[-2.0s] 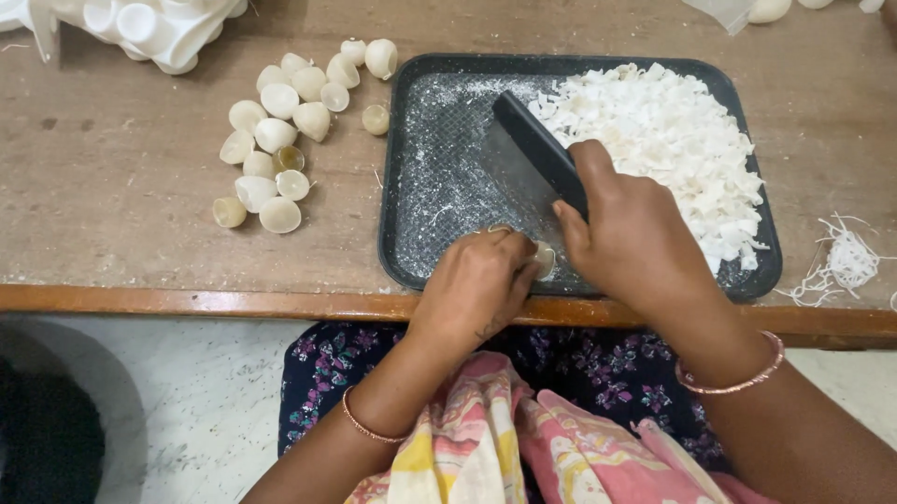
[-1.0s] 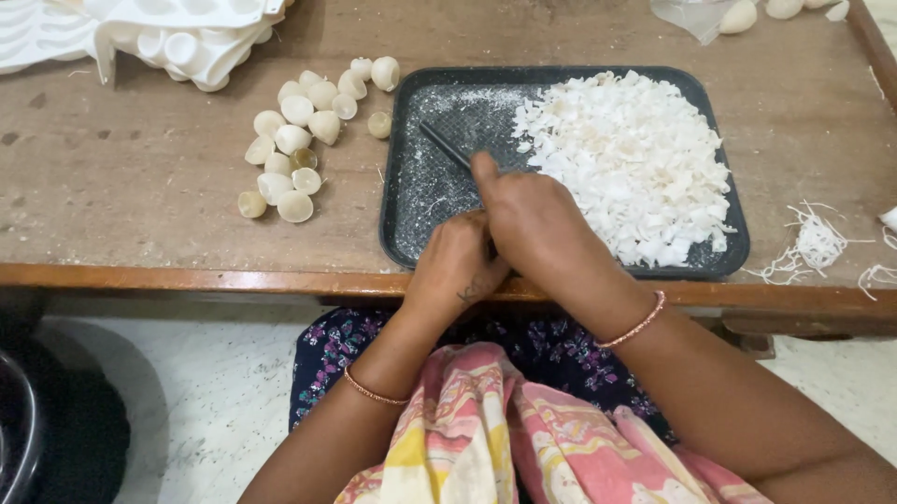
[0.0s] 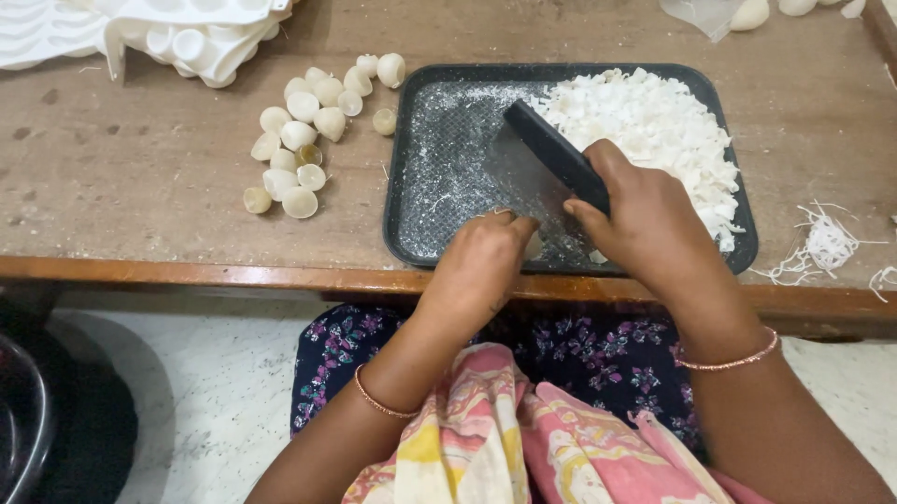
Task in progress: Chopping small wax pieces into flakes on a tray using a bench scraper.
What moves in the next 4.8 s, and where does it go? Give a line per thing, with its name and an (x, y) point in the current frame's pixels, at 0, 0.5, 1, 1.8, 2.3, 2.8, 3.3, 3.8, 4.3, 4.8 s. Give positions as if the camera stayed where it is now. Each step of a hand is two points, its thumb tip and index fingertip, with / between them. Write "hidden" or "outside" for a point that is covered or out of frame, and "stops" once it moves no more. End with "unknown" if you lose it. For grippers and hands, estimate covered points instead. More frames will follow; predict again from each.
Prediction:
metal bench scraper with black handle: (549, 172) (536, 173) (542, 148) (543, 154) (521, 152) (541, 141) (524, 144) (518, 142) (540, 152) (504, 146)
left hand: (516, 244)/(528, 233) (528, 246)/(514, 239) (531, 239)/(509, 240) (529, 240)/(509, 244) (524, 239)/(513, 245) (520, 237)/(514, 226) (526, 237)/(511, 236) stops
right hand: (570, 208)/(594, 169) (559, 208)/(569, 165) (551, 187)/(578, 145) (555, 193)/(581, 155) (540, 188)/(558, 141) (548, 180)/(575, 149) (540, 181)/(561, 149) (534, 175)/(551, 147) (550, 194)/(578, 163) (525, 185)/(545, 151)

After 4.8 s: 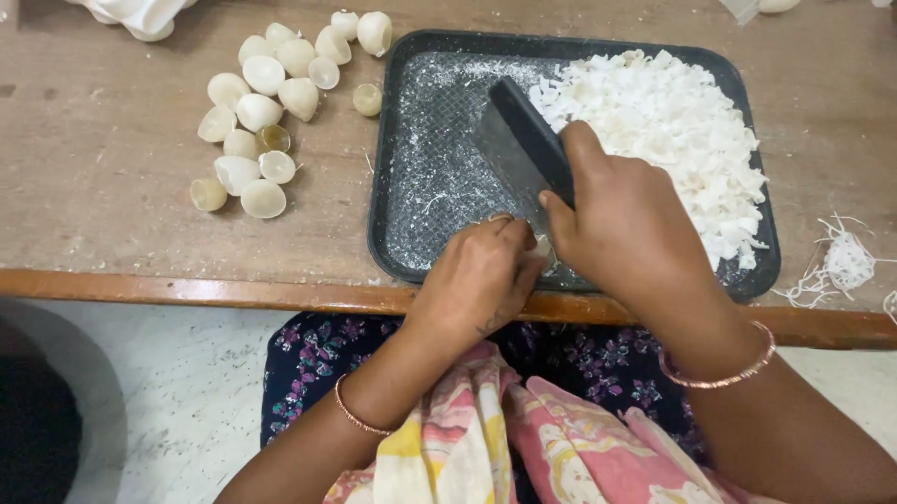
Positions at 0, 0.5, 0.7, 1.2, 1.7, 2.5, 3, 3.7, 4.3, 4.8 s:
metal bench scraper with black handle: (527, 151) (534, 157) (510, 171) (601, 166) (539, 165) (543, 164) (483, 142) (562, 165) (489, 152) (575, 159)
small translucent wax piece: (541, 251) (548, 271) (529, 285) (536, 271) (539, 258) (539, 270) (539, 261) (529, 264) (523, 265) (535, 265)
left hand: (541, 260)/(520, 252) (546, 276)/(528, 267) (539, 282)/(540, 248) (543, 276)/(525, 256) (539, 266)/(522, 258) (538, 274)/(529, 255) (534, 267)/(530, 246) (540, 272)/(525, 253) (530, 268)/(522, 258) (539, 273)/(520, 267)
right hand: (549, 199)/(575, 162) (555, 194)/(582, 155) (532, 222)/(542, 177) (609, 198)/(644, 158) (559, 210)/(590, 164) (563, 205)/(596, 157) (514, 179)/(516, 130) (569, 204)/(600, 170) (512, 189)/(524, 156) (586, 203)/(622, 169)

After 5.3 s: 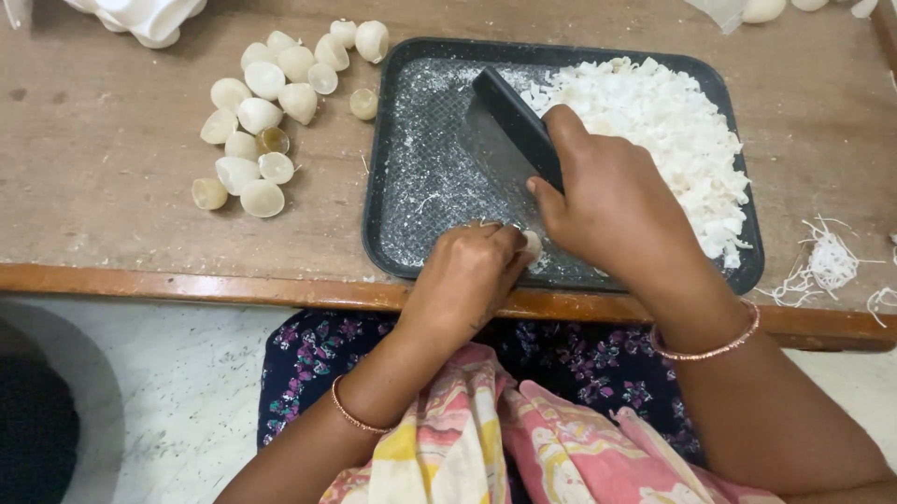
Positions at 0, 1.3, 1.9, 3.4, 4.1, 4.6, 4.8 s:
metal bench scraper with black handle: (519, 144) (481, 148) (593, 163) (567, 159) (509, 143) (534, 160) (525, 146)
right hand: (537, 185)/(561, 142) (517, 193)/(517, 152) (602, 193)/(634, 158) (576, 205)/(608, 165) (536, 185)/(558, 144) (553, 206)/(583, 164) (551, 186)/(576, 131)

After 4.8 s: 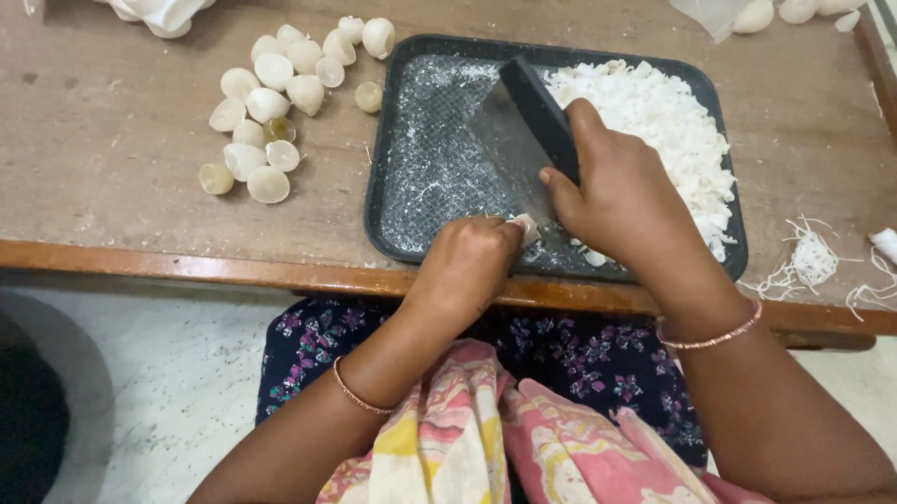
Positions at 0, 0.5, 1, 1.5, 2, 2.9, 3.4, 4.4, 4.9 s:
metal bench scraper with black handle: (524, 137) (513, 142) (495, 136) (599, 161) (571, 132) (521, 145) (510, 131) (576, 141) (547, 132)
left hand: (511, 239)/(508, 243) (516, 238)/(508, 248) (512, 236)/(505, 246) (516, 233)/(525, 220) (530, 238)/(515, 231) (515, 239)/(514, 238) (513, 237)/(507, 242) (523, 235)/(515, 238) (513, 238)/(511, 242)
right hand: (548, 176)/(572, 124) (534, 181)/(556, 143) (514, 160)/(528, 119) (612, 176)/(642, 140) (582, 168)/(616, 130) (536, 190)/(565, 162) (528, 151)/(548, 109) (586, 180)/(622, 140) (561, 173)/(596, 136)

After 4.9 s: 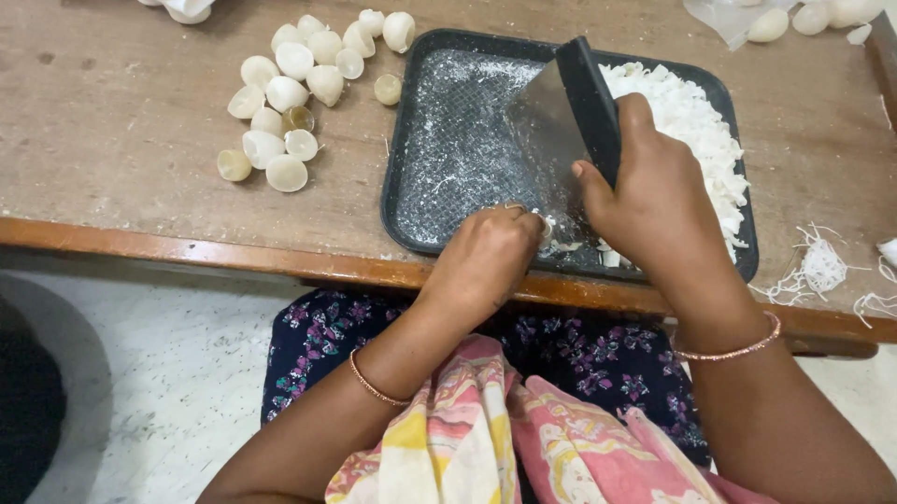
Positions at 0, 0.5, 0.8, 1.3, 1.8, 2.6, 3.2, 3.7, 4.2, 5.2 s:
metal bench scraper with black handle: (568, 129) (522, 123) (541, 141) (602, 145) (641, 133) (599, 151) (615, 149) (612, 160) (600, 139) (529, 131)
left hand: (528, 234)/(526, 239) (530, 235)/(528, 238) (533, 233)/(527, 237) (538, 234)/(536, 215) (541, 231)/(527, 217) (544, 235)/(545, 207) (566, 250)/(535, 217) (548, 237)/(541, 230) (539, 240)/(542, 239) (547, 237)/(532, 238)
right hand: (580, 170)/(618, 134) (541, 156)/(560, 111) (563, 188)/(587, 147) (617, 163)/(645, 123) (644, 155)/(679, 121) (608, 186)/(644, 149) (623, 182)/(661, 143) (622, 193)/(663, 149) (606, 182)/(640, 148) (549, 168)/(568, 139)

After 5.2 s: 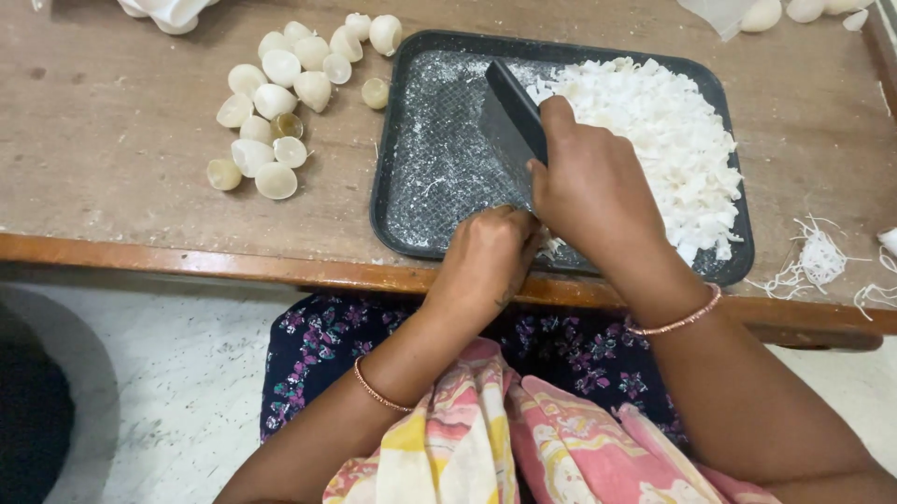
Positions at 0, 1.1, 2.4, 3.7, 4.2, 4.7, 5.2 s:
metal bench scraper with black handle: (516, 130) (556, 118) (605, 137) (508, 133) (593, 151) (554, 132) (558, 139)
left hand: (539, 235)/(524, 236) (539, 232)/(528, 232) (541, 239)/(538, 224) (542, 240)/(535, 232) (543, 240)/(536, 231) (540, 238)/(528, 243) (538, 240)/(526, 238)
right hand: (537, 166)/(554, 137) (572, 156)/(605, 120) (607, 167)/(631, 138) (542, 163)/(529, 99) (604, 169)/(634, 100) (566, 164)/(577, 91) (574, 149)/(586, 93)

